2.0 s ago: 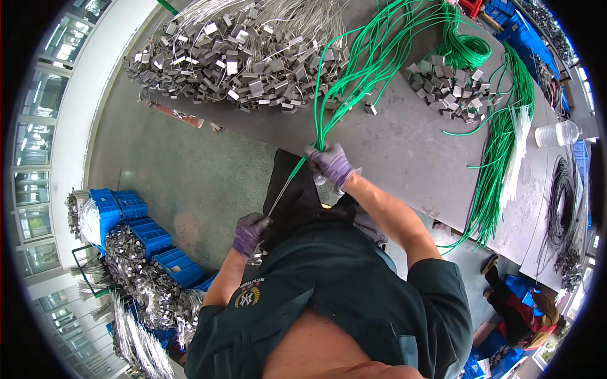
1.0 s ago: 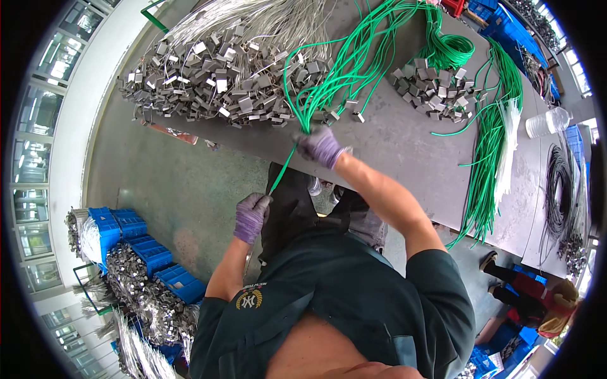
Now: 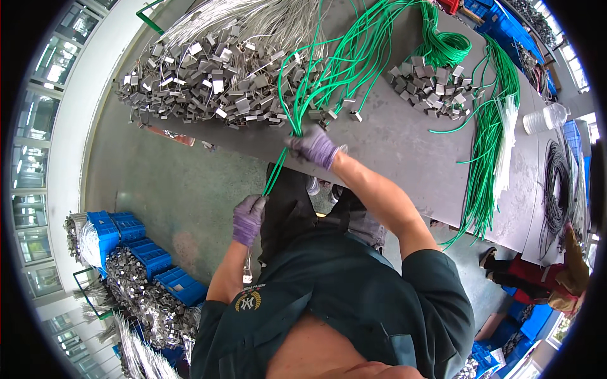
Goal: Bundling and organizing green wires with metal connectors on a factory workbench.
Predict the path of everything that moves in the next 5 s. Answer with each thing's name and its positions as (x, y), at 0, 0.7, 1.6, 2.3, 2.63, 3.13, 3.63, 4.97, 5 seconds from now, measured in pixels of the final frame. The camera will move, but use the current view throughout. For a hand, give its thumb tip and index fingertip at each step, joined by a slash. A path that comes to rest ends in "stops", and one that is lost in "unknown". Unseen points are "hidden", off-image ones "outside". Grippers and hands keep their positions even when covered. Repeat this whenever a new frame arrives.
bunch of green wires: (330, 76) (348, 34) (341, 55) (335, 67) (334, 64) (330, 71) (340, 63) (341, 72) (341, 71)
left hand: (262, 200)/(265, 199) (266, 185)/(273, 188) (285, 173)/(288, 167) (285, 169)/(287, 172) (291, 178)/(286, 160) (290, 172)/(286, 152) (292, 194)/(287, 164) (291, 165)/(287, 161) (294, 165)/(290, 162)
right hand: (285, 139)/(293, 144) (308, 69)/(317, 78) (312, 94)/(312, 99) (299, 113)/(299, 116) (300, 108)/(303, 118) (293, 121)/(297, 129) (306, 105)/(306, 111) (319, 130)/(317, 121) (318, 131)/(316, 122)

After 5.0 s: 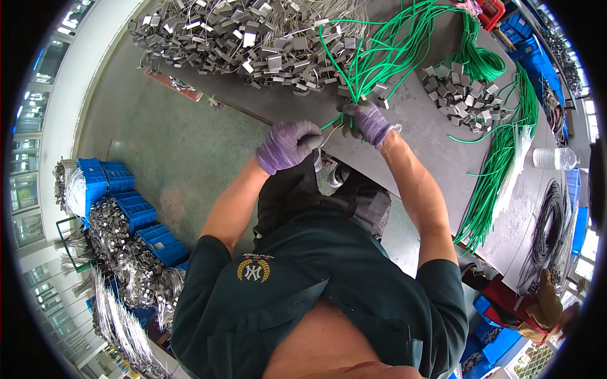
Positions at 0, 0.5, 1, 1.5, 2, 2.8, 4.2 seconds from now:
bunch of green wires: (384, 55) (384, 56) (383, 57) (388, 52) (397, 52) (398, 44) (384, 53)
left hand: (316, 137)/(313, 133) (315, 94)/(315, 99) (319, 89)/(318, 95) (329, 78)/(332, 81) (356, 124)/(349, 111) (350, 115)/(351, 109) (319, 88)/(328, 107)
right hand: (345, 108)/(343, 99) (342, 107)/(338, 110) (334, 113)/(340, 117) (340, 95)/(339, 96) (375, 81)/(371, 82) (365, 72)/(364, 78) (337, 97)/(343, 107)

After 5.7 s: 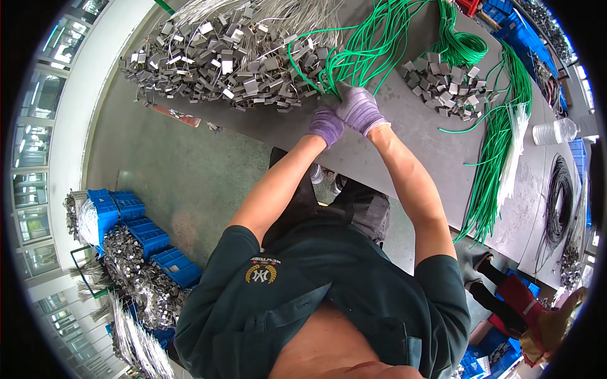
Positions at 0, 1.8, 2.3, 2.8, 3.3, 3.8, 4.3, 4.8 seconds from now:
bunch of green wires: (368, 55) (502, 182) (401, 38) (400, 48) (398, 51) (404, 40) (413, 43) (405, 35)
left hand: (342, 112)/(344, 104) (399, 185)/(399, 180) (411, 61)/(413, 71) (404, 100)/(401, 98) (374, 122)/(376, 119) (365, 131)/(364, 119) (262, 46)/(254, 34) (254, 27)/(247, 27)

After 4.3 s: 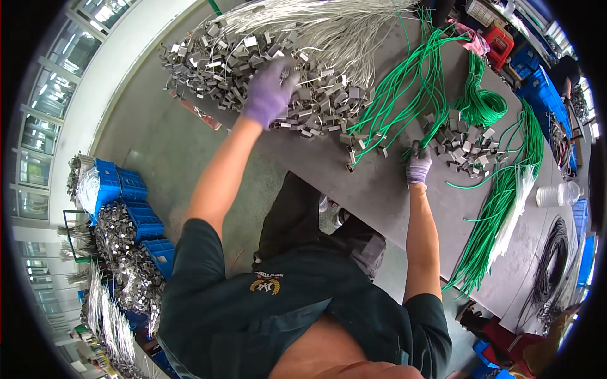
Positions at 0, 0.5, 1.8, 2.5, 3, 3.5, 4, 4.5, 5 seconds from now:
bunch of green wires: (436, 95) (431, 85) (434, 71) stops
silver wires with metal connectors: hidden hidden (375, 143) (310, 153) (338, 151) (351, 165) (370, 135) (366, 121) (360, 126)
left hand: (298, 75)/(293, 61) (292, 50)/(286, 48) (357, 200)/(354, 191) (207, 290)/(206, 288) (214, 273)/(217, 270) (224, 264)/(227, 250) (195, 228)/(208, 228) (344, 141)/(345, 111) (343, 134)/(345, 139)
right hand: (416, 143)/(415, 144) (409, 139)/(409, 138) (373, 90)/(368, 92) (375, 63)/(372, 62) (423, 67)/(422, 65) (456, 68)/(452, 67) (486, 82)/(482, 79) (468, 78)/(465, 75) (444, 77)/(441, 69)

